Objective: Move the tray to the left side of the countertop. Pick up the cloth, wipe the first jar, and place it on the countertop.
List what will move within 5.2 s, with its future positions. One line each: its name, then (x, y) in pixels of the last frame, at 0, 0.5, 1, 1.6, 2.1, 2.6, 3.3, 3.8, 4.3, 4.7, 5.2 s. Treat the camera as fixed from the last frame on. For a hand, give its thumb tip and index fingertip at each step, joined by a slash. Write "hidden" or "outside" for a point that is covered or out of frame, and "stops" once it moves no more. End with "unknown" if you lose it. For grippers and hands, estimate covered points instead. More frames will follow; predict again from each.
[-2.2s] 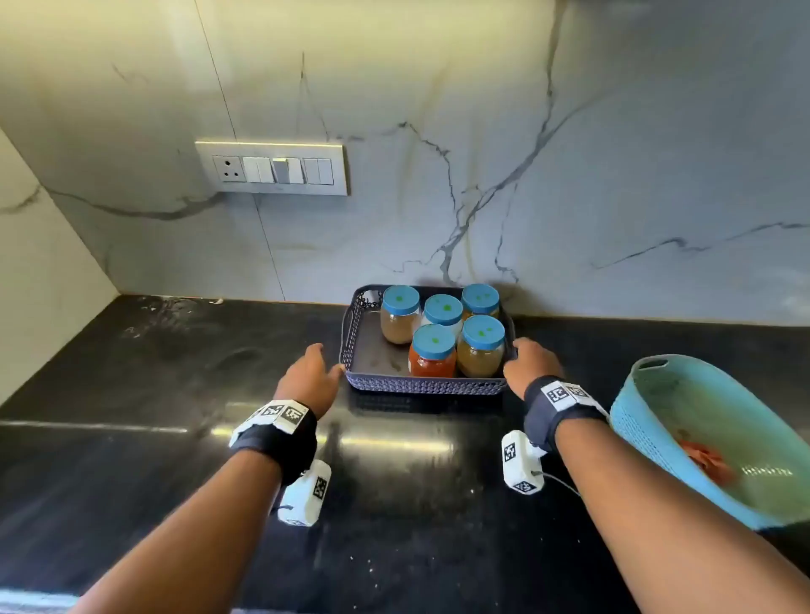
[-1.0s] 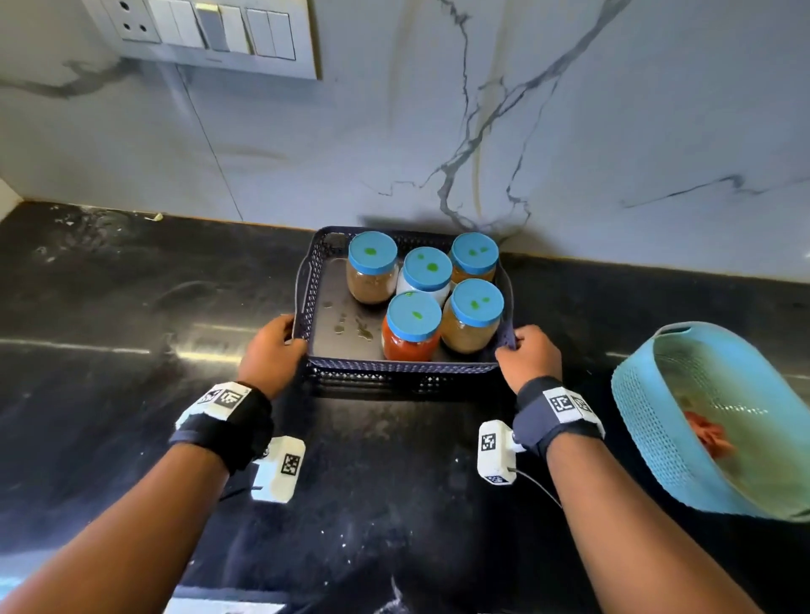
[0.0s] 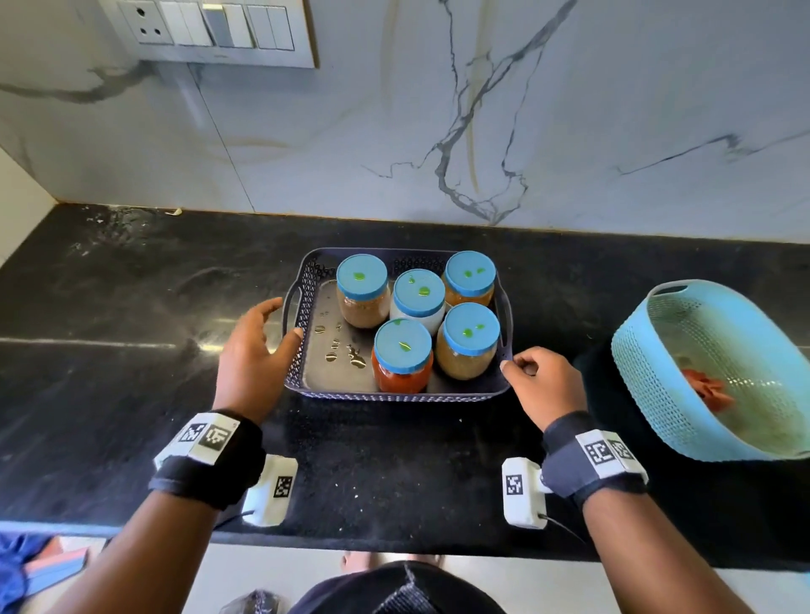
orange cloth: (706, 389) (706, 389) (706, 389) (720, 332) (607, 294) (511, 320) (491, 294) (449, 267) (330, 245) (371, 267) (365, 256)
blue-lidded jar of red chilli powder: (402, 357) (405, 360) (405, 360) (405, 360) (405, 360) (410, 353) (388, 321) (348, 284) (354, 295) (366, 297) (365, 293)
left hand: (296, 333)/(278, 302) (518, 270)/(528, 268) (546, 258)/(552, 258) (399, 212)/(400, 212) (363, 338)/(352, 309) (419, 384)/(382, 333) (383, 332)/(363, 284) (353, 316)/(325, 242) (363, 317)/(341, 238) (376, 323)/(344, 255) (370, 317)/(342, 256)
right hand: (505, 362)/(509, 369) (746, 240)/(744, 254) (685, 384)/(700, 355) (715, 344)/(709, 331) (618, 312)/(616, 281) (517, 332)/(523, 303) (507, 310)/(509, 281) (470, 278)/(467, 246) (357, 273)/(344, 244) (388, 281)/(370, 274) (373, 263)/(368, 253)

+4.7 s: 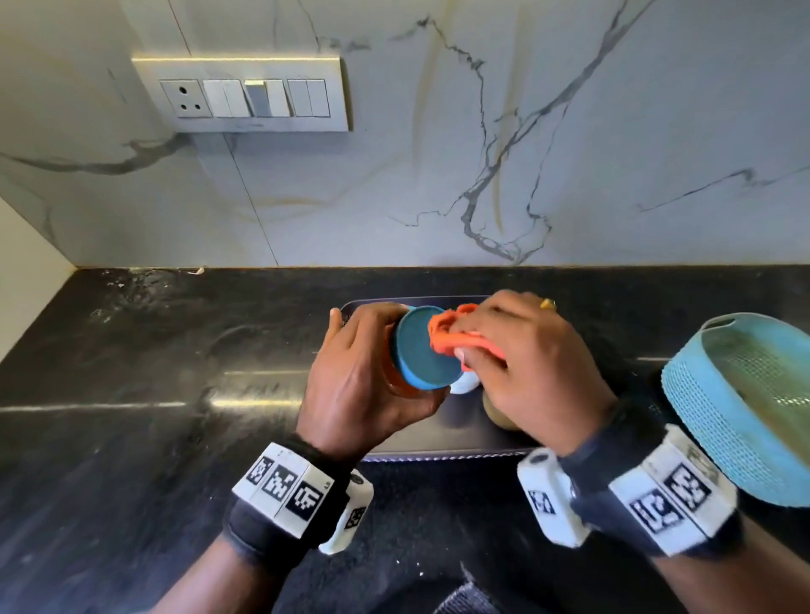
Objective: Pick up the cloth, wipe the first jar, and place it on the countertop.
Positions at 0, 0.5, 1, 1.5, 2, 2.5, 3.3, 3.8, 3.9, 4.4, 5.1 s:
orange cloth: (458, 334) (453, 324) (422, 351) (460, 321) (472, 328) (453, 306) (462, 344) (411, 310) (396, 339) (428, 309) (488, 339)
blue-lidded jar of red chilli powder: (418, 352) (419, 349) (414, 375) (427, 357) (430, 349) (427, 354) (414, 342) (405, 349) (396, 358) (416, 348) (412, 342)
left hand: (449, 387)/(410, 317) (450, 383)/(412, 319) (453, 396)/(418, 329) (455, 395)/(418, 326) (462, 381)/(421, 316) (465, 384)/(420, 314) (448, 385)/(401, 315) (437, 374)/(394, 318) (433, 372)/(387, 309) (454, 387)/(411, 322) (411, 315)/(405, 275)
right hand: (466, 344)/(444, 337) (453, 327)/(440, 315) (419, 356)/(408, 345) (455, 330)/(452, 320) (465, 334)/(457, 329) (442, 310)/(434, 296) (490, 363)/(466, 359) (408, 321)/(395, 313) (401, 345)/(382, 340) (430, 315)/(410, 307) (473, 345)/(475, 315)

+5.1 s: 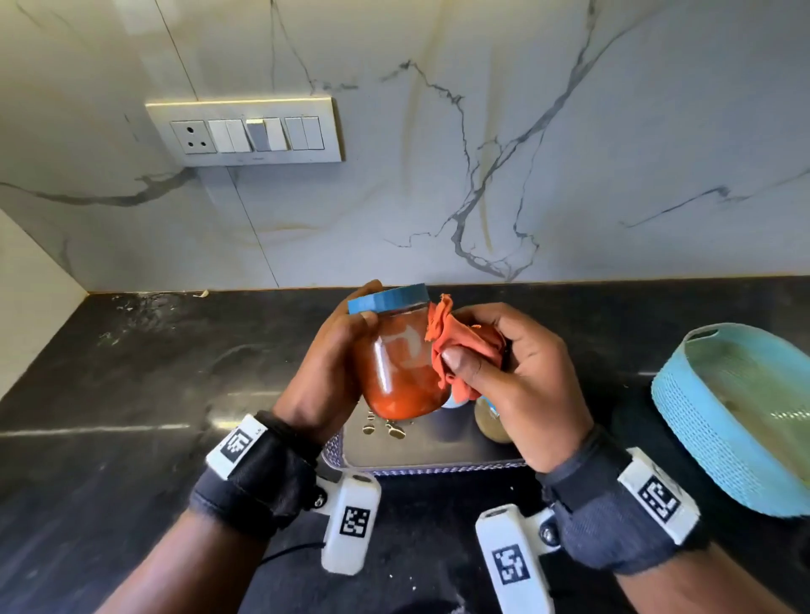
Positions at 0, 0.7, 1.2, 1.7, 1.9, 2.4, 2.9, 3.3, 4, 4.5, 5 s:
orange cloth: (459, 347) (511, 358) (573, 303) (509, 330) (504, 285) (498, 322) (520, 322) (523, 299) (530, 298) (521, 343) (544, 296)
blue-lidded jar of red chilli powder: (397, 354) (423, 354) (456, 343) (478, 331) (483, 332) (467, 308) (477, 291) (485, 285) (493, 302) (484, 298) (497, 298)
left hand: (391, 327)/(390, 292) (409, 292)/(394, 299) (461, 331)/(446, 303) (494, 295)/(468, 294) (489, 298)/(465, 279) (461, 278)/(466, 279) (478, 249)/(486, 260) (486, 246)/(508, 252) (488, 272)/(481, 262) (472, 266)/(469, 268) (501, 249)/(474, 258)
right hand: (448, 354)/(449, 326) (531, 368)/(502, 335) (566, 313)/(577, 290) (530, 344)/(498, 335) (527, 293)/(506, 271) (522, 321)/(498, 318) (549, 325)/(517, 322) (539, 317)/(528, 300) (552, 312)/(531, 299) (547, 345)/(521, 344) (555, 307)/(548, 295)

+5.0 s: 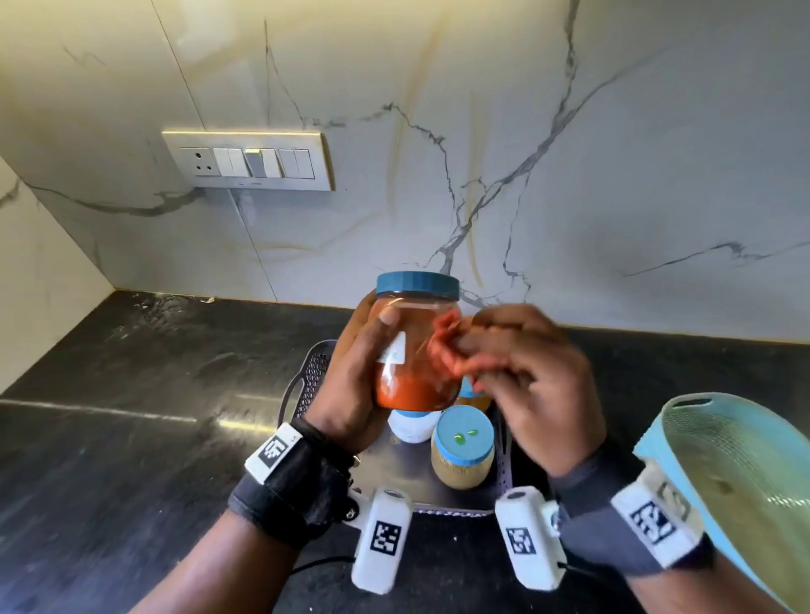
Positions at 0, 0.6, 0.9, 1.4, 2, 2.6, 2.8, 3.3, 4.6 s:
orange cloth: (456, 347) (438, 363) (426, 374) (439, 358) (434, 382) (495, 305) (459, 347) (467, 346) (491, 286)
blue-lidded jar of red chilli powder: (416, 342) (413, 348) (407, 325) (413, 314) (422, 323) (444, 329) (428, 309) (425, 306) (438, 305)
left hand: (405, 296)/(414, 298) (415, 317)/(422, 315) (401, 287)/(409, 305) (399, 274)/(425, 284) (405, 286)/(428, 299) (425, 287)/(454, 287) (401, 277)/(460, 282) (383, 280)/(457, 284) (441, 268)/(443, 266)
right hand: (470, 359)/(454, 347) (468, 363)/(430, 358) (455, 380)/(423, 382) (470, 359)/(441, 357) (460, 390)/(429, 383) (506, 318)/(496, 290) (482, 361)/(459, 349) (491, 359)/(471, 345) (505, 307)/(493, 279)

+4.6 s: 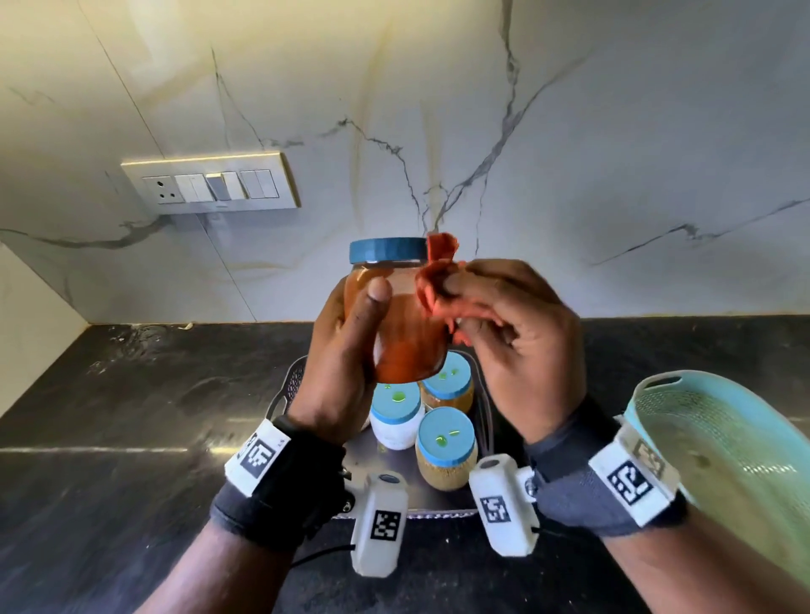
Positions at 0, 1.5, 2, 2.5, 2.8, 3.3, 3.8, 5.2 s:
orange cloth: (445, 289) (446, 308) (405, 344) (394, 383) (400, 340) (325, 413) (330, 365) (347, 422)
blue-lidded jar of red chilli powder: (396, 311) (396, 339) (392, 357) (379, 357) (372, 371) (288, 359) (273, 397) (111, 469)
left hand: (391, 276)/(401, 273) (387, 296)/(418, 294) (401, 296)/(416, 323) (379, 302)/(388, 306) (368, 309)/(376, 324) (263, 310)/(284, 296) (281, 360)/(267, 318) (151, 436)/(117, 375)
right hand: (462, 307)/(445, 282) (454, 316)/(439, 291) (435, 350)/(407, 335) (421, 371)/(389, 380) (425, 344)/(400, 326) (351, 411)/(322, 413) (351, 372)/(324, 356) (354, 437)/(333, 421)

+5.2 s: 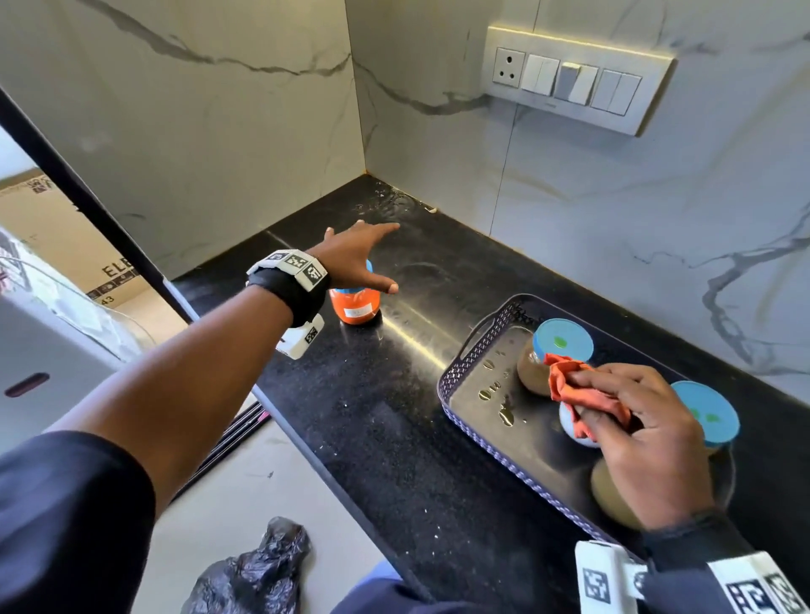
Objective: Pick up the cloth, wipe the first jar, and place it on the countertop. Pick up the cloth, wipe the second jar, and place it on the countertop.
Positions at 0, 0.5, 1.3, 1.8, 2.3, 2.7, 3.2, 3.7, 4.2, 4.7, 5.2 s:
orange cloth: (582, 392) (785, 458) (728, 511) (762, 511) (803, 470) (771, 481) (808, 466) (730, 438) (785, 461) (769, 439) (744, 439)
blue-lidded jar of tan spice: (616, 491) (616, 491) (645, 481) (657, 462) (668, 398) (661, 415) (649, 427) (658, 454) (676, 463) (666, 454) (656, 444)
left hand: (397, 287)/(393, 225) (576, 388)/(589, 320) (659, 527)/(623, 451) (701, 512)/(653, 430) (699, 447)/(691, 352) (715, 472)/(707, 374) (693, 499)/(687, 395) (712, 522)/(724, 414) (716, 534)/(748, 432) (723, 524)/(739, 424) (711, 508)/(729, 410)
right hand: (577, 409)/(572, 383) (773, 462)/(791, 433) (730, 512)/(724, 490) (763, 512)/(769, 492) (767, 490)/outside (729, 489)/(780, 439) (780, 479)/outside (750, 477)/(740, 433) (771, 464)/(778, 465) (749, 449)/(746, 438) (730, 454)/(728, 443)

